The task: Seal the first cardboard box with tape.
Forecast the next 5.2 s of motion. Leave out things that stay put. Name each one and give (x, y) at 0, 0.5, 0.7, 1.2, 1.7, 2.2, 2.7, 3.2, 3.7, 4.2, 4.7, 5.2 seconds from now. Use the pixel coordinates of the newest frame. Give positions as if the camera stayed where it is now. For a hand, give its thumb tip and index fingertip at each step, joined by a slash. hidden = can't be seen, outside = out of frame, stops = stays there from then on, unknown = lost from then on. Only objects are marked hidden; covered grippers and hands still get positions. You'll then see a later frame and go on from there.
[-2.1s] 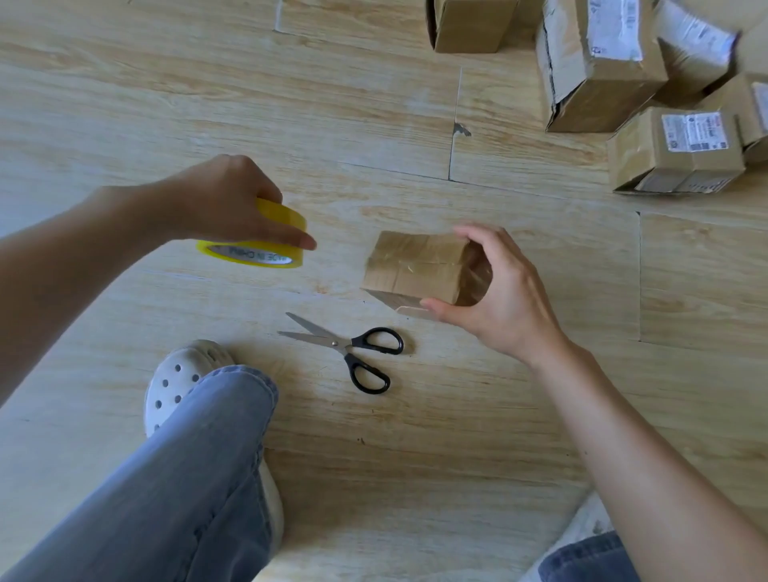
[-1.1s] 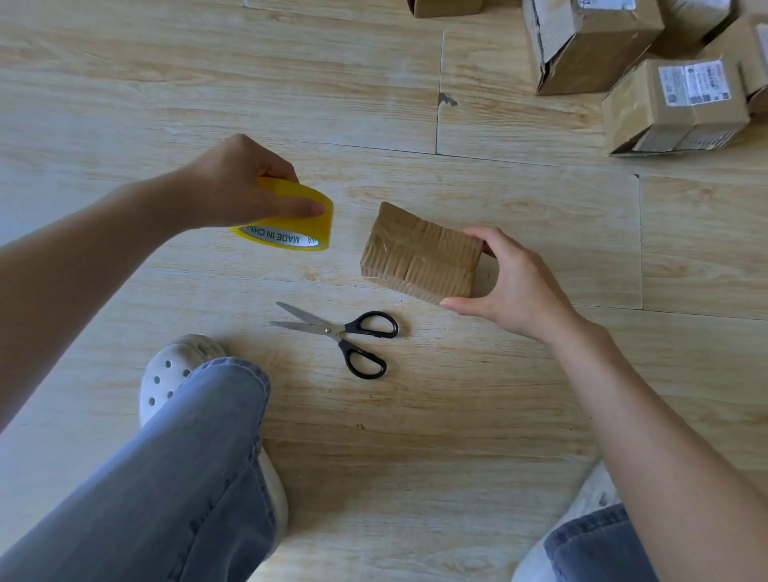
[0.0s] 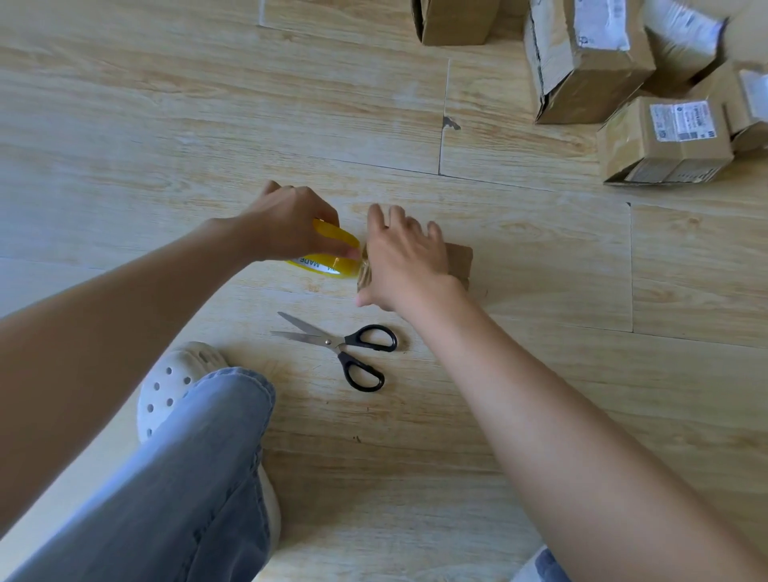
yellow tape roll: (326, 250) (289, 218) (276, 208) (254, 207) (243, 195) (249, 203) (261, 222) (307, 232) (306, 230) (260, 222) (302, 231) (304, 231)
small ribbed cardboard box: (418, 270) (363, 228) (353, 233) (359, 236) (371, 240) (382, 241) (383, 249) (411, 258) (373, 248) (366, 263) (388, 267) (387, 263)
left hand: (363, 243)/(334, 240) (305, 210)/(262, 213) (321, 224)/(249, 206) (284, 208)/(226, 203) (286, 207)/(220, 197) (292, 215)/(226, 198) (306, 232)/(247, 216) (354, 243)/(300, 229) (317, 216)/(276, 220) (315, 231)/(253, 214) (346, 225)/(315, 226) (356, 225)/(363, 192)
right hand: (361, 298)/(379, 200) (371, 270)/(388, 199) (359, 271)/(378, 199) (370, 278)/(394, 199) (383, 284)/(409, 204) (395, 289)/(415, 202) (400, 301)/(418, 216) (421, 307)/(442, 223) (379, 282)/(377, 191) (381, 300)/(396, 220) (410, 301)/(432, 223) (365, 381)/(367, 364)

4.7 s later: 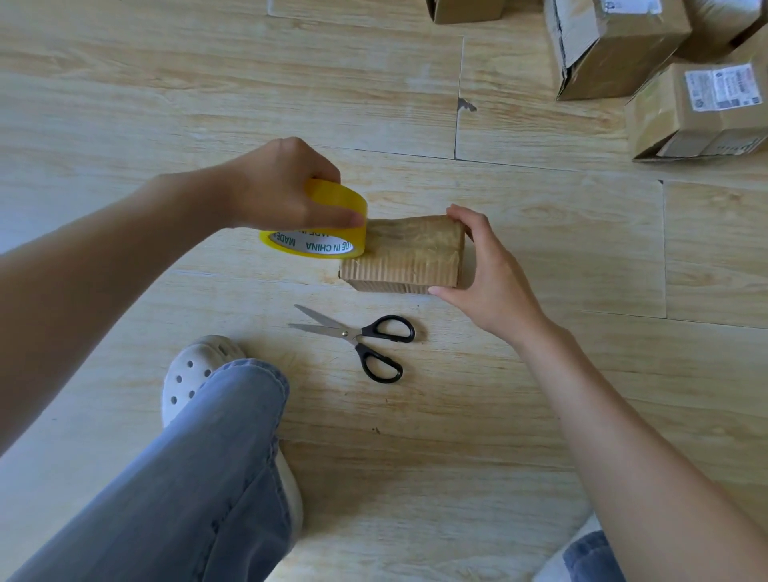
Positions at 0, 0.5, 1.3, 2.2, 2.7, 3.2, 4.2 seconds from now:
yellow tape roll: (314, 221) (316, 221) (314, 226) (303, 229) (303, 239) (310, 245) (294, 250)
black-handled scissors: (353, 335) (353, 335) (405, 367) (417, 297) (433, 300) (414, 313) (389, 371)
left hand: (359, 213)/(328, 216) (369, 212)/(376, 178) (362, 208)/(382, 204) (348, 212)/(375, 210) (337, 217)/(363, 210) (336, 217)/(359, 207) (325, 240)/(328, 217)
right hand: (427, 290)/(448, 209) (383, 372)/(384, 355) (391, 404)/(408, 377) (396, 304)/(409, 346) (403, 317)/(434, 323) (398, 342)/(429, 320) (339, 234)/(360, 223)

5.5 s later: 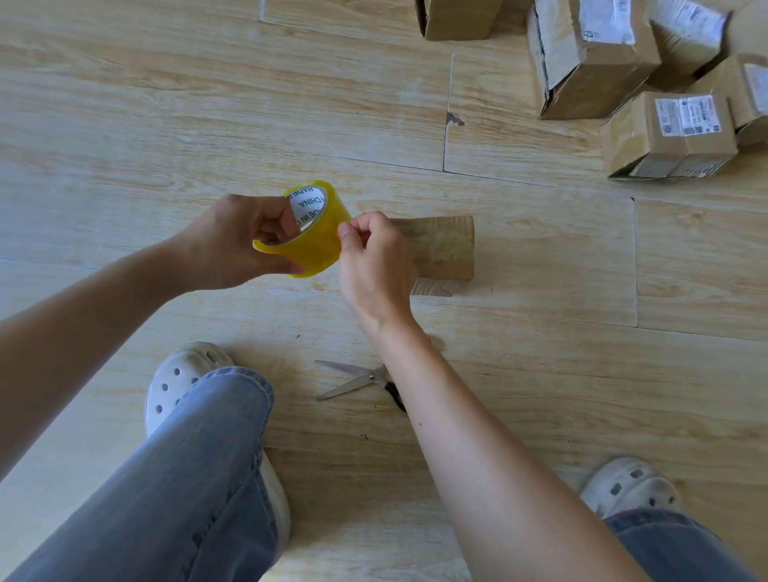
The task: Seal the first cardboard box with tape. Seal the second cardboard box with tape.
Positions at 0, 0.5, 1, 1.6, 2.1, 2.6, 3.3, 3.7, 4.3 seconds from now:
yellow tape roll: (304, 229) (291, 239) (295, 249) stops
small ribbed cardboard box: (419, 252) (419, 252) (418, 254) (412, 208) (136, 95) (63, 123) (78, 120) stops
plain cardboard box with a small hole: (458, 18) (458, 18) (458, 18) (458, 18) (458, 18) (458, 18) (458, 18) (458, 18) outside
left hand: (296, 274)/(289, 245) (287, 279)/(280, 259) (328, 263)/(328, 231) (357, 199)/(349, 202) (38, 87)/(62, 83) outside/(7, 147) outside outside outside/(426, 7)
right hand: (345, 221)/(342, 231) (437, 215)/(447, 195) (474, 235)/(470, 226) (467, 187)/(481, 179) (191, 100)/(204, 87) (115, 116)/(118, 104) (418, 43)/(441, 22) (493, 14)/outside (482, 1)/outside

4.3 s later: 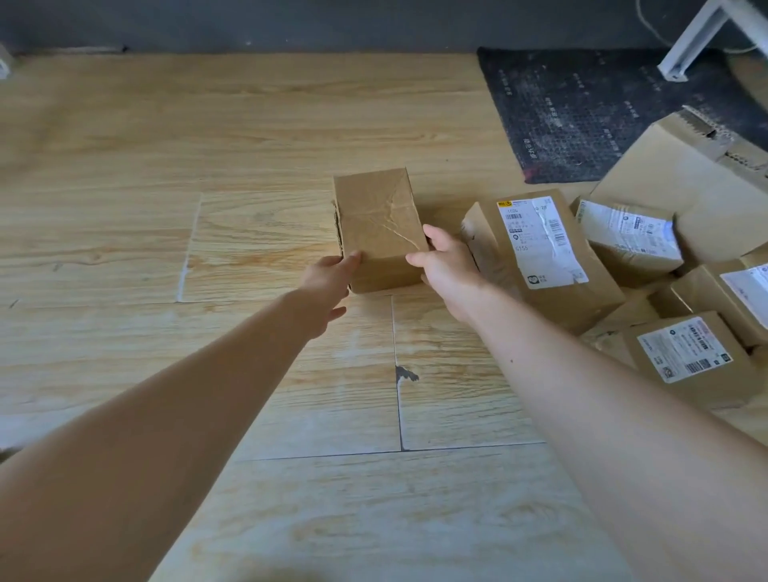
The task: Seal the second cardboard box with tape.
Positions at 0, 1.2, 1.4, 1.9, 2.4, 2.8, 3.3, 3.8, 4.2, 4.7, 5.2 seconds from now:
plain cardboard box with a small hole: (380, 230) outside outside outside outside outside outside outside outside stops
left hand: (358, 250)/(353, 260) outside outside outside outside outside outside outside outside outside outside
right hand: (408, 257)/(422, 226) outside outside outside/(509, 548) outside outside outside outside outside outside outside

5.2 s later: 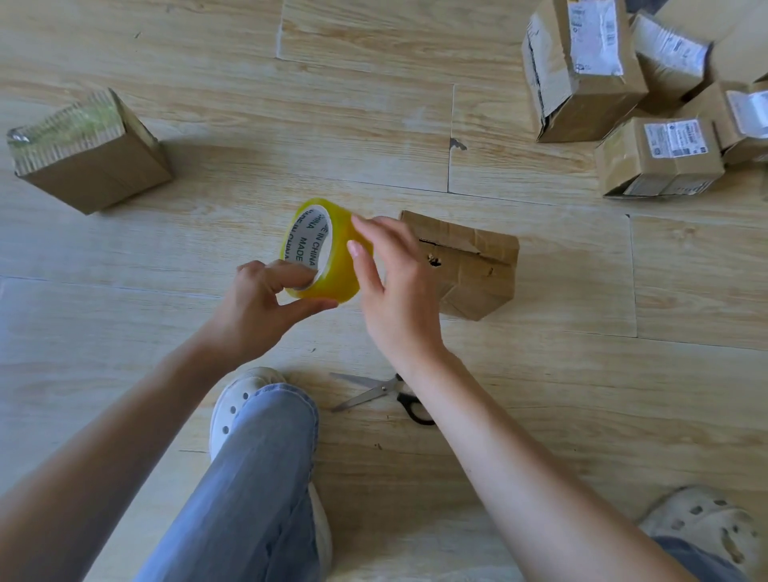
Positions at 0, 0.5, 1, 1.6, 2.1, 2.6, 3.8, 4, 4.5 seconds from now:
yellow tape roll: (325, 251) (342, 241) (341, 241) (338, 246) (344, 240) (344, 233) (326, 230) (323, 241) (337, 228)
left hand: (335, 302)/(324, 295) (343, 301)/(341, 285) (350, 299)/(343, 283) (342, 300)/(335, 287) (345, 296)/(338, 282) (343, 286)/(340, 277) (334, 283)/(325, 273) (337, 289)/(328, 282) (366, 277)/(306, 208)
right hand: (357, 241)/(359, 212) (351, 263)/(338, 247) (355, 242)/(339, 232) (376, 245)/(385, 256) (376, 240)/(349, 231) (368, 279)/(365, 253) (388, 225)/(380, 232) (388, 229)/(384, 236) (368, 211)/(346, 214)

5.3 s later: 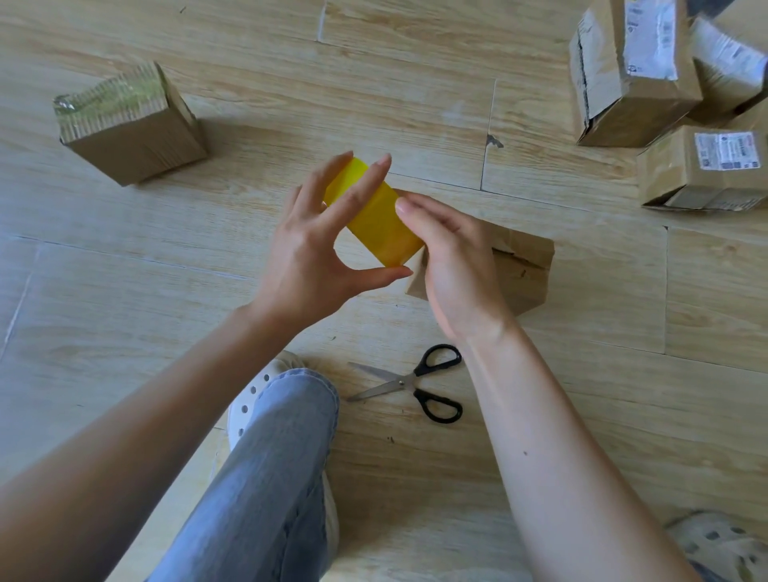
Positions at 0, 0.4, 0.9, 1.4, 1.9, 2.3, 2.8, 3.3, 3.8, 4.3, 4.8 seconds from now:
yellow tape roll: (373, 212) (378, 220) (371, 218) (367, 226) (374, 230) (375, 236) (375, 239) (371, 254) (368, 218) (368, 235) (366, 241)
left hand: (410, 265)/(374, 160) (411, 273)/(385, 168) (408, 265)/(354, 169) (397, 273)/(364, 183) (412, 266)/(368, 181) (415, 265)/(375, 175) (409, 255)/(378, 176) (391, 234)/(380, 179) (393, 256)/(359, 261) (386, 245)/(346, 255) (402, 228)/(343, 244)
right hand: (397, 202)/(374, 195) (411, 253)/(381, 206) (415, 216)/(402, 199) (424, 226)/(419, 233) (426, 216)/(426, 206) (432, 219)/(427, 226) (416, 222)/(415, 231) (405, 213)/(411, 218) (414, 197)/(430, 181) (407, 203)/(408, 202) (486, 186)/(492, 184)

